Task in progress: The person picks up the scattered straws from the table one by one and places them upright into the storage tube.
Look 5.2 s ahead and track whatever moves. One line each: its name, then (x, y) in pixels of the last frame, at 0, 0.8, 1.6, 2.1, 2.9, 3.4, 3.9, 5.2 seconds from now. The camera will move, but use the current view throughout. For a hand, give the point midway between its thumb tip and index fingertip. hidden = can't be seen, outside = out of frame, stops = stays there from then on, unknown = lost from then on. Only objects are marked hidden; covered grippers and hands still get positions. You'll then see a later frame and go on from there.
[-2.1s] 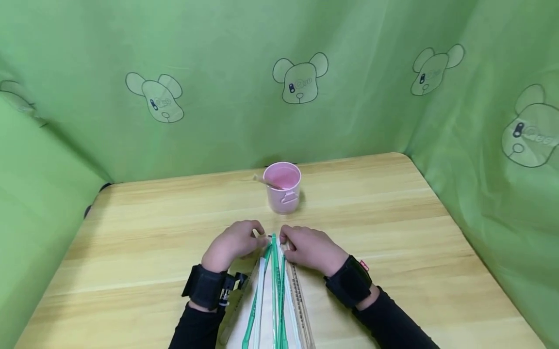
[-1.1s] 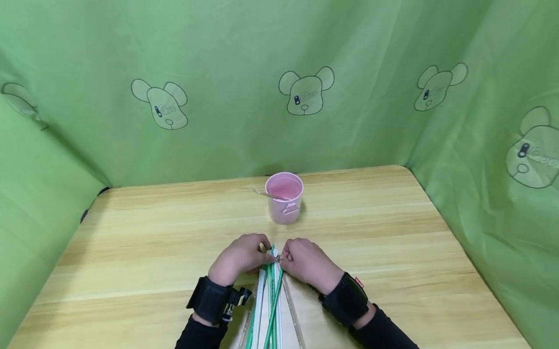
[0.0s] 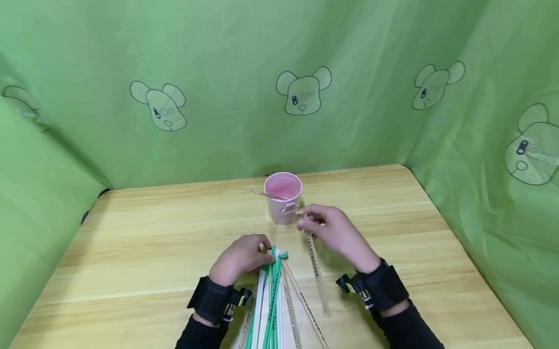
brown paper-wrapped straw: (315, 262) (314, 186) (297, 189) stops
green wrapped straw: (254, 310) (254, 310) (254, 310) (252, 306) (252, 300) (260, 287) (261, 276) (255, 208)
white paper-wrapped straw: (259, 310) (259, 310) (259, 310) (259, 310) (256, 303) (256, 295) (256, 289) (246, 293)
left hand: (276, 256) (275, 257) (274, 261) (268, 265) (267, 257) (263, 240) (261, 225) (238, 188)
right hand: (300, 222) (339, 173) (303, 185) (297, 191) stops

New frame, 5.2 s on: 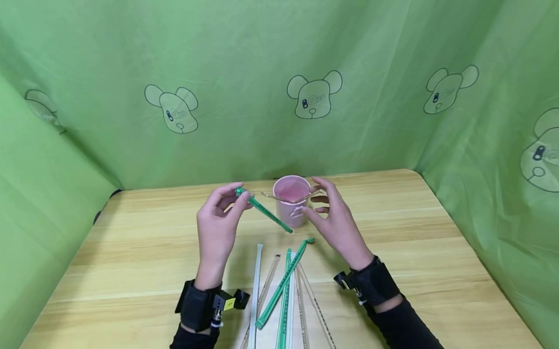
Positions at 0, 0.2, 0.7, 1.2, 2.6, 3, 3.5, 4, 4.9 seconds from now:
green wrapped straw: (265, 210) (262, 205) (258, 196) (263, 194) (280, 195) stops
green wrapped straw: (284, 283) (284, 283) (284, 283) (284, 283) (325, 269) (324, 249) (320, 218) (322, 194) (324, 187)
left hand: (248, 191) (244, 189) (235, 188) (249, 193) (274, 206) (274, 217) (268, 243) (263, 260) (265, 257)
right hand: (311, 194) (315, 191) (322, 194) (310, 219) (308, 224) (311, 206) (326, 187) (344, 177) (346, 177)

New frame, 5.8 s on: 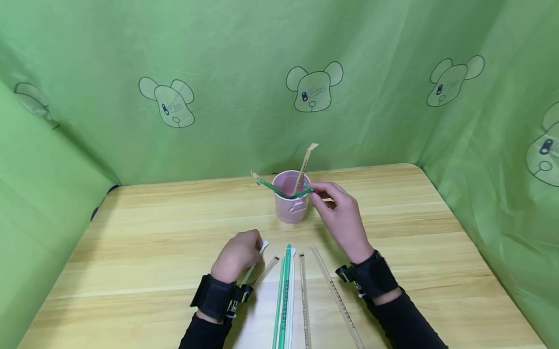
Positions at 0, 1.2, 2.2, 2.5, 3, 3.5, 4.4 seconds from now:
white paper-wrapped straw: (248, 275) (267, 289) (280, 241) (281, 213) (266, 195) (265, 193) (283, 197)
left hand: (261, 255) (280, 248) (280, 211) (268, 201) (246, 195) (248, 194) (276, 199)

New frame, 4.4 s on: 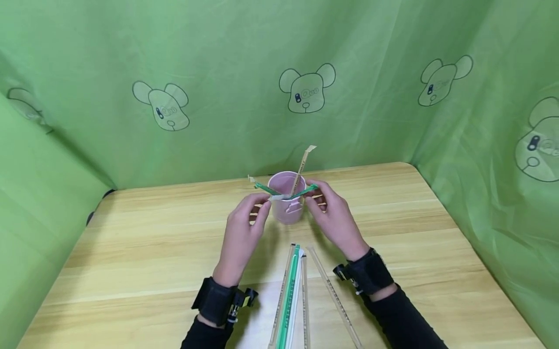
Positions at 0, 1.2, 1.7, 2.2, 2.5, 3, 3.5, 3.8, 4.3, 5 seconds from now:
brown paper-wrapped straw: (335, 298) (338, 299) hidden hidden hidden hidden hidden (330, 223) (335, 199) (309, 189)
left hand: (272, 200) (275, 221) (277, 224) (278, 225) (280, 226) (281, 228) (279, 223) (280, 223) (283, 226) (292, 245)
right hand: (308, 191) (306, 242) (311, 237) (303, 222) (307, 216) (300, 220) (309, 211) (325, 200) (356, 183) (321, 185)

